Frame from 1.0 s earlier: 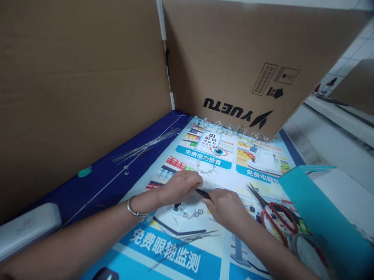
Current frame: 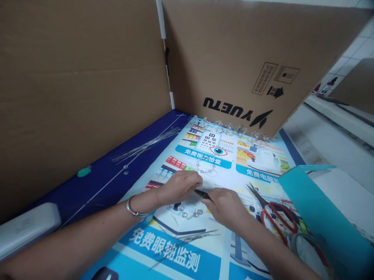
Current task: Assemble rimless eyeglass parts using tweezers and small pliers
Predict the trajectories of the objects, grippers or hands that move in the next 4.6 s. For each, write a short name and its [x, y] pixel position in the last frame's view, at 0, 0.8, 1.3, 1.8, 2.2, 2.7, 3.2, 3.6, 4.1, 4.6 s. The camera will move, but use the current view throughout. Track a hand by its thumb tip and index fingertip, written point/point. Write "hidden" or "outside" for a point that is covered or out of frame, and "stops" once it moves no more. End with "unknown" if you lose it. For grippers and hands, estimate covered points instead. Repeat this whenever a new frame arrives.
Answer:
small pliers with yellow-black handles: [204, 194] [205, 195] [206, 193] [206, 189] [222, 176] [220, 179] [220, 181] [212, 183] [212, 187] [224, 173]
clear bead and wire chain: [192, 214] [192, 214] [193, 212] [194, 204] [202, 194] [199, 195] [196, 195] [193, 198] [191, 202] [192, 201]
left hand: [196, 184]/[199, 186] [196, 185]/[199, 188] [196, 185]/[200, 187] [193, 177]/[197, 179] [189, 172]/[191, 175] [189, 174]/[191, 178] [189, 174]/[190, 178] [189, 174]/[190, 177] [191, 174]/[193, 175] [191, 173]/[193, 174]
right hand: [204, 200]/[210, 201] [206, 199]/[214, 207] [207, 197]/[214, 205] [207, 195]/[210, 194] [221, 182]/[217, 184] [215, 185]/[213, 184] [216, 188]/[213, 181] [211, 190]/[212, 182] [214, 191]/[212, 180] [223, 182]/[220, 172]

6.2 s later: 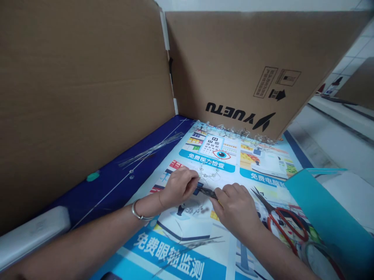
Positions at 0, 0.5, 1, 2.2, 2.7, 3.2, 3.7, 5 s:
left hand: [194, 180]/[197, 180] [195, 182]/[198, 182] [195, 183]/[199, 183] [197, 183]/[199, 183] [196, 183]/[199, 184] [196, 186]/[199, 186] [196, 187]/[200, 188] [197, 188]/[202, 189]
right hand: [214, 198]/[217, 195] [214, 199]/[218, 197] [214, 200]/[219, 200] [215, 199]/[220, 200] [216, 200]/[220, 200] [216, 201]/[220, 203] stops

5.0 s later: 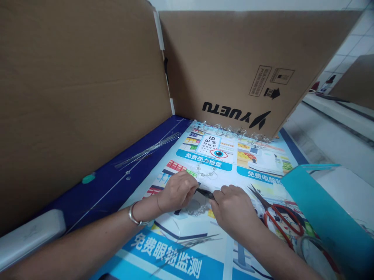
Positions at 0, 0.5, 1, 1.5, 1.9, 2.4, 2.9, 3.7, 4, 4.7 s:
small pliers with yellow-black handles: [207, 194] [206, 194] [208, 191] [207, 188] [210, 186] [213, 183] [211, 185] [207, 191] [209, 185] [214, 183]
clear bead and wire chain: [196, 211] [195, 211] [195, 209] [194, 205] [197, 198] [196, 187] [197, 190] [196, 190] [199, 192] [197, 200]
left hand: [193, 187]/[198, 188] [192, 186]/[197, 188] [191, 178]/[192, 181] [187, 179]/[190, 181] [187, 172]/[188, 175] [183, 161]/[185, 167] [189, 167]/[190, 173] [191, 168]/[191, 171] [193, 172]/[194, 175] [198, 179]/[200, 182]
right hand: [212, 201]/[217, 201] [212, 200]/[217, 202] [212, 196]/[216, 200] [211, 194]/[210, 192] [213, 191]/[213, 191] [214, 189]/[214, 188] [208, 193]/[211, 187] [204, 199]/[207, 194] [208, 191]/[208, 188] [210, 190]/[213, 185]

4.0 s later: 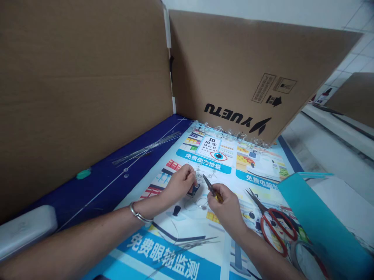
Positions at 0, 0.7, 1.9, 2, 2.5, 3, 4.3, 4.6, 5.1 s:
clear bead and wire chain: [200, 194] [199, 202] [196, 201] [196, 201] [196, 202] [196, 202] [194, 199] [194, 197] [194, 195]
left hand: [195, 174]/[195, 177] [201, 181]/[202, 184] [196, 178]/[198, 179] [196, 178]/[198, 180] [196, 180]/[198, 179] [195, 180]/[198, 178] [194, 176]/[196, 177] [195, 176]/[197, 178] [196, 170]/[198, 173]
right hand: [210, 194]/[210, 191] [212, 192]/[215, 188] [217, 196]/[215, 191] [217, 196]/[215, 191] [216, 196]/[213, 192] [215, 197]/[211, 194] [215, 200]/[216, 204] [216, 198]/[218, 203] [216, 198]/[218, 201]

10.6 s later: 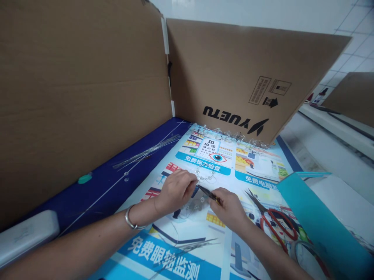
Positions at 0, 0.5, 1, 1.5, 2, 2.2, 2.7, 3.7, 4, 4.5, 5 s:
small pliers with yellow-black handles: [210, 194] [209, 194] [209, 194] [210, 194] [209, 193] [209, 194] [210, 192] [186, 227] [201, 214] [207, 210] [224, 206]
clear bead and wire chain: [196, 204] [196, 204] [196, 204] [197, 204] [197, 204] [197, 204] [188, 181] [184, 181] [186, 178] [191, 180] [196, 185]
left hand: [194, 183]/[196, 183] [193, 183]/[195, 183] [193, 183]/[195, 183] [193, 183]/[196, 182] [193, 183]/[196, 182] [194, 183]/[196, 183] [184, 161]/[185, 165] [183, 162]/[182, 166] [183, 163]/[183, 166] [188, 166]/[187, 170] [193, 176]/[192, 177]
right hand: [212, 200]/[215, 204] [211, 200]/[216, 206] [212, 200]/[216, 204] [212, 199]/[216, 203] [212, 200]/[218, 205] [212, 199]/[217, 205] [212, 197]/[212, 198] [199, 225]/[194, 222] [213, 214]/[210, 216] [219, 212]/[217, 215] [237, 211]/[235, 214]

